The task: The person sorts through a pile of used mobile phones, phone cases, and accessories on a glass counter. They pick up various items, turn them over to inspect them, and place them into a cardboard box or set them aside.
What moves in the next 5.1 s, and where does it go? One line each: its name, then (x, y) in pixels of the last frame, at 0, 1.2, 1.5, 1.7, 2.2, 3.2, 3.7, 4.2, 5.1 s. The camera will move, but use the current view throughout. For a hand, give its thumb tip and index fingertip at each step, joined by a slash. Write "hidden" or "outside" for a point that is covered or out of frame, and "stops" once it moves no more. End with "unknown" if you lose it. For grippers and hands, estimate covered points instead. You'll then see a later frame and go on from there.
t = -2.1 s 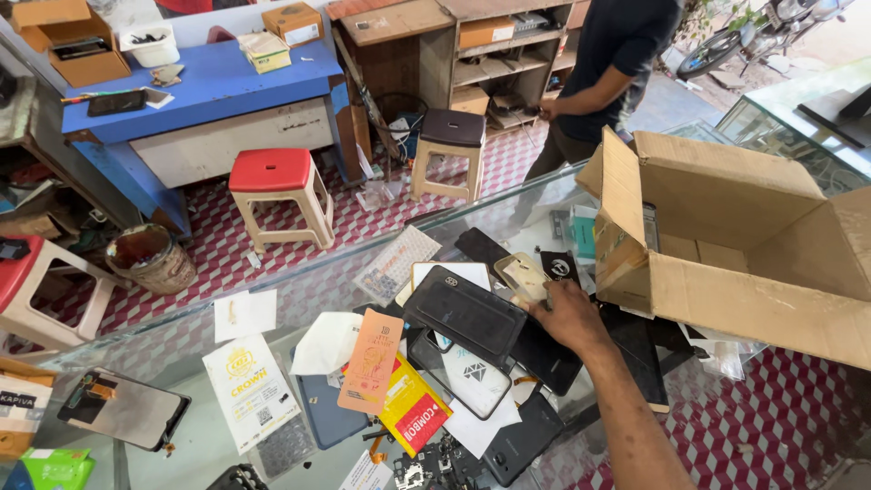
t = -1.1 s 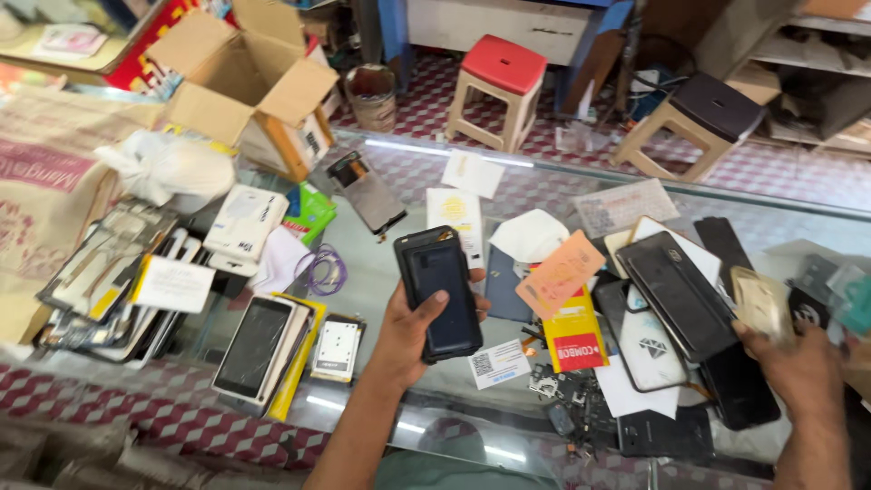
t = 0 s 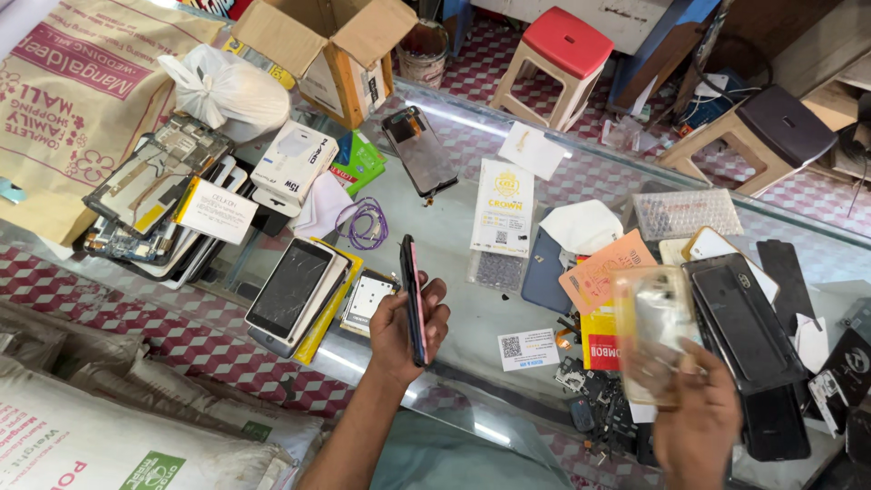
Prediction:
stack of dark phone back panels: (412, 299) (541, 377) (518, 368) (474, 354) (452, 342) (506, 314) stops
yellowed clear phone case: (656, 333) (551, 293) (559, 301) (559, 301) (559, 301) (559, 301) (572, 322) (650, 329) (654, 328)
translucent blue phone case: (547, 272) (547, 272) (547, 272) (547, 272) (547, 272) (547, 272) (547, 272) (557, 266) (567, 310)
left hand: (406, 293)/(424, 284) (507, 386)/(499, 362) (406, 347)/(381, 321) (388, 339)/(350, 304) (390, 333)/(354, 305) (539, 327)/(524, 291) (549, 316)/(539, 279) (541, 305)/(543, 296) (529, 366)/(523, 337)
right hand: (688, 367)/(682, 345) (553, 379)/(549, 348) (537, 369)/(539, 337) (493, 352)/(505, 311) (481, 341)/(490, 304) (712, 410)/(726, 390) (575, 372)/(624, 327) (619, 364)/(669, 324) (576, 328)/(564, 322)

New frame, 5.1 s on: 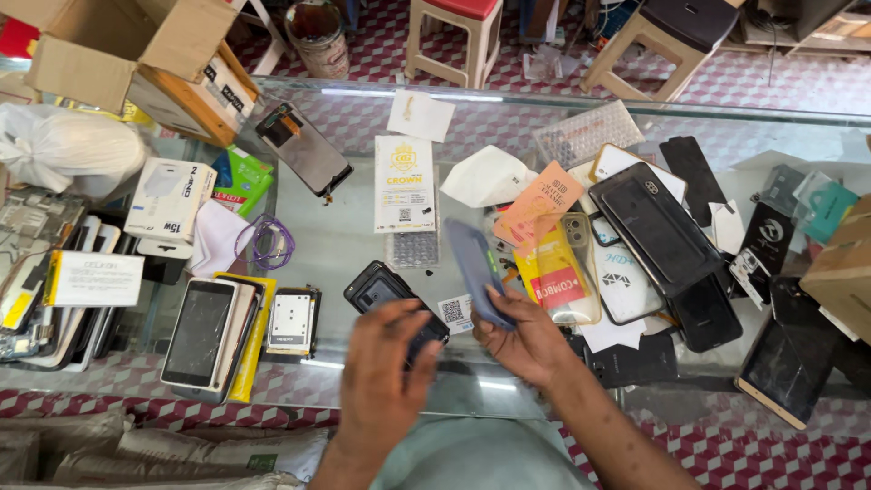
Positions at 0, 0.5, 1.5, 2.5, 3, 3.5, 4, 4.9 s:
stack of dark phone back panels: (392, 305) (385, 316) (342, 337) (356, 339) (344, 337) (345, 344) (354, 342) (353, 323)
translucent blue phone case: (478, 274) (471, 275) (421, 311) (408, 286) stops
black phone back panel: (660, 234) (660, 234) (660, 234) (660, 234) (660, 234) (610, 209) (625, 211) (465, 331)
left hand: (437, 345)/(423, 318) (394, 320)/(327, 295) (326, 319)/(340, 288) (353, 320)/(335, 294) (352, 321)/(312, 295) (364, 347)/(318, 309) (375, 345)/(320, 301) (387, 344)/(335, 316)
right hand: (492, 288)/(480, 286) (479, 305)/(488, 287) (440, 333)/(433, 310) (441, 323)/(444, 274) (600, 279)/(646, 237) (607, 252)/(649, 204) (609, 253)/(661, 206) (473, 346)/(473, 341)

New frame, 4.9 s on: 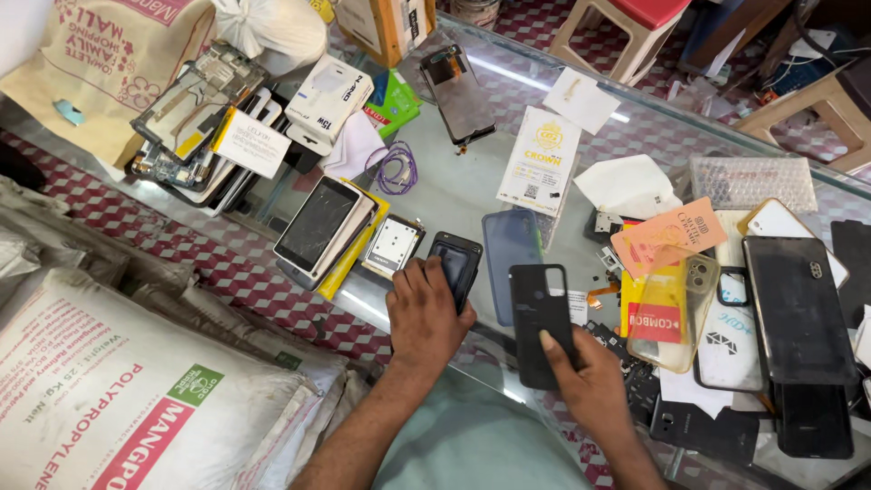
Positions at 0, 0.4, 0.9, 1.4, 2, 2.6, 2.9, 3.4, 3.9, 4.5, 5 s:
stack of dark phone back panels: (450, 272) (480, 288) (493, 276) (469, 283) (464, 278) (457, 270) (424, 270) (465, 280) (474, 262) stops
translucent blue phone case: (512, 256) (512, 256) (512, 256) (512, 256) (540, 276) (547, 259) stops
black phone back panel: (542, 325) (510, 312) (512, 279) (484, 283) hidden hidden hidden hidden hidden hidden hidden
black tablet: (797, 310) (797, 310) (797, 310) (797, 310) (797, 310) (797, 310) (797, 310) (769, 280) outside (527, 310) (434, 269)
black-rimmed clear phone case: (731, 329) (731, 329) (731, 329) (731, 329) (731, 329) (731, 329) (731, 329) (731, 329) (731, 329) (731, 329) (734, 311)
left hand: (466, 305)/(433, 260) (500, 321)/(449, 257) (518, 317)/(456, 247) (481, 317)/(438, 256) (478, 313)/(435, 257) (462, 307)/(437, 254) (436, 304)/(391, 242) (485, 288)/(468, 239) (575, 349)/(568, 314) (499, 290)/(517, 282) (406, 251)/(417, 236)
right hand: (545, 342)/(543, 338) (516, 322)/(497, 327) (505, 345)/(489, 302) (494, 345)/(507, 299) (537, 342)/(533, 332) (573, 351)/(582, 330) (776, 398)/(782, 387) (751, 324)/(829, 307) outside (706, 364)/(771, 354) (709, 334)/(775, 302)

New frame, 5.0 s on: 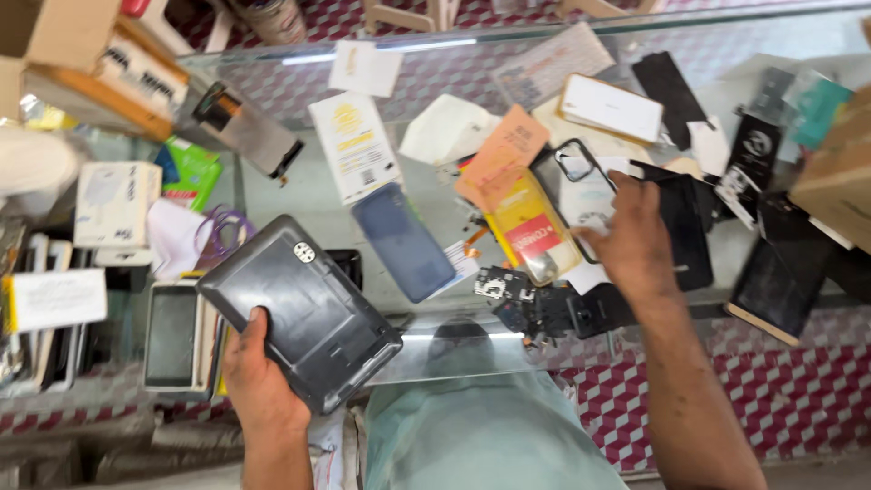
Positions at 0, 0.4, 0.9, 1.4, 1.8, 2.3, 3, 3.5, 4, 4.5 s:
yellowed clear phone case: (531, 226) (531, 226) (531, 226) (519, 222) (498, 218) (403, 243) (398, 231) (788, 299) (651, 282) (481, 286)
translucent blue phone case: (403, 242) (403, 242) (403, 242) (403, 242) (403, 242) (403, 242) (381, 240) (779, 292) (650, 282) (481, 282)
black tablet: (301, 313) (311, 311) (302, 290) (283, 329) (280, 339) (256, 338) (258, 332) (420, 288) (443, 278) (445, 238)
black-rimmed clear phone case: (588, 199) (544, 213) (529, 220) (524, 211) (503, 210) (405, 238) (402, 227) (517, 251) (653, 279) (479, 280)
left hand: (259, 314)/(268, 291) (273, 309)/(274, 279) (263, 289)/(262, 260) (248, 334)/(248, 304) (245, 338)/(253, 310) (222, 339)/(230, 313) (229, 333)/(230, 304) (394, 263)/(382, 241) (451, 278)/(413, 236) (472, 274)/(485, 237)
right hand: (581, 228)/(616, 173) (572, 212)/(581, 196) (519, 268)/(558, 196) (512, 251)/(569, 182) (488, 255)/(537, 187) (410, 278)/(433, 205) (403, 280)/(446, 194) (798, 344)/(745, 258) (607, 332)/(686, 257) (645, 257)/(725, 220)

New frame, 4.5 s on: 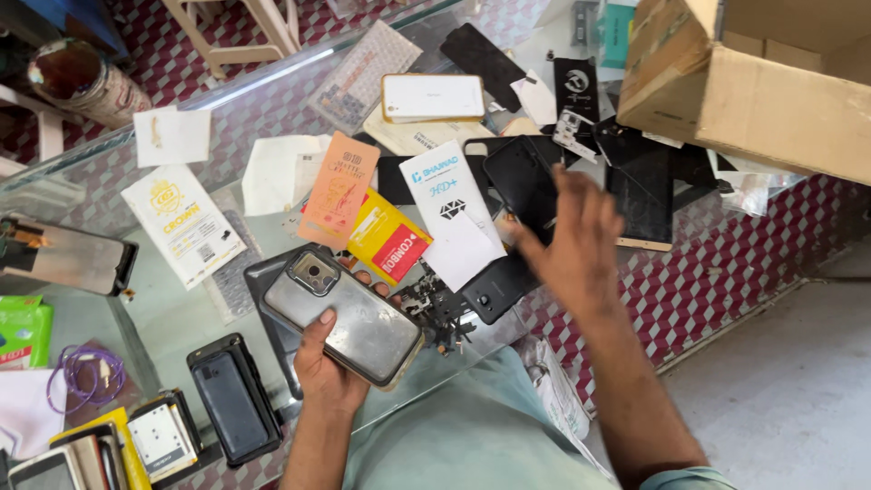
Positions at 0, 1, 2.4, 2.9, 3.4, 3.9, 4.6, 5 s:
translucent blue phone case: (336, 320) (298, 350) (349, 303) (309, 320) (315, 322) (319, 334) (340, 283) (375, 286)
glossy black phone case: (525, 185) (309, 343) hidden hidden hidden hidden hidden hidden
black case with round cutout: (490, 166) (490, 166) (356, 301) (327, 309) (330, 311) (329, 323) (379, 292) (399, 297)
black and red-striped back cover: (626, 147) (626, 147) (626, 147) (626, 147) (626, 147) (581, 124) (507, 270) (363, 322)
gold-edged tablet: (640, 197) (640, 197) (640, 197) (619, 176) (606, 186) (623, 215) stops
left hand: (330, 313)/(346, 265) (298, 361)/(303, 302) (367, 317)/(362, 276) (313, 321)/(311, 267) (322, 320)/(319, 269) (328, 336)/(317, 280) (391, 306)/(374, 262) (410, 331)/(376, 250)
right hand: (510, 228)/(563, 170) (479, 218)/(482, 154) (393, 380)/(411, 283) (580, 209)/(648, 175) (590, 237)/(634, 178) (540, 155)/(590, 121) (586, 209)/(574, 223) (410, 294)/(421, 272)

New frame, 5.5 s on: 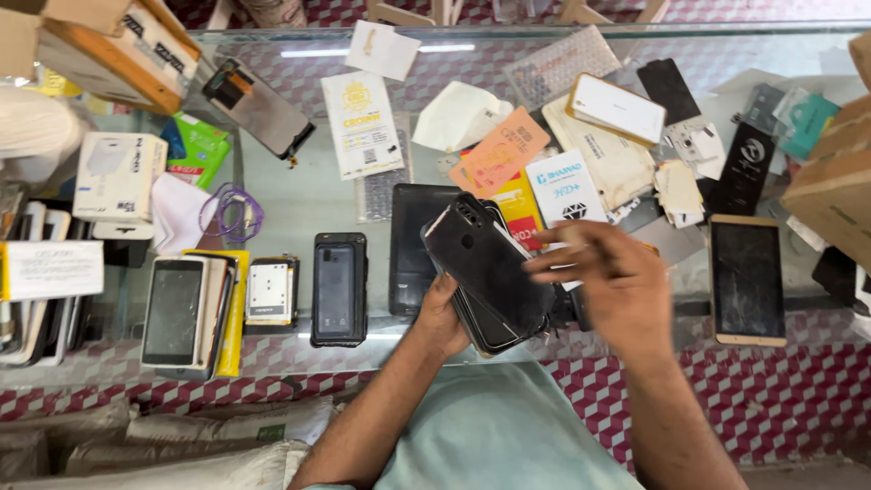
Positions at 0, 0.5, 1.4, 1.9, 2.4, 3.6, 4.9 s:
translucent blue phone case: (472, 274) (445, 292) (122, 394) (176, 379) (273, 348) (333, 331) (359, 312)
black tablet: (425, 250) (425, 250) (425, 250) (425, 250) (437, 245) (441, 234) (576, 191)
black case with round cutout: (493, 310) (467, 285) (157, 380) (203, 370) (288, 336) (347, 322) (369, 320)
black and red-striped back cover: (486, 265) (493, 263) (346, 261) (342, 253) stops
left hand: (448, 275)/(491, 249) (450, 270)/(486, 242) (131, 406)/(137, 335) (184, 391)/(197, 319) (248, 334)/(299, 283) (325, 312)/(355, 286) (355, 303)/(342, 272)
right hand: (572, 238)/(560, 215) (489, 319)/(523, 244) (364, 324)/(383, 242) (374, 326)/(377, 275) (444, 322)/(435, 300) (456, 318)/(446, 300) (442, 328)/(425, 276)

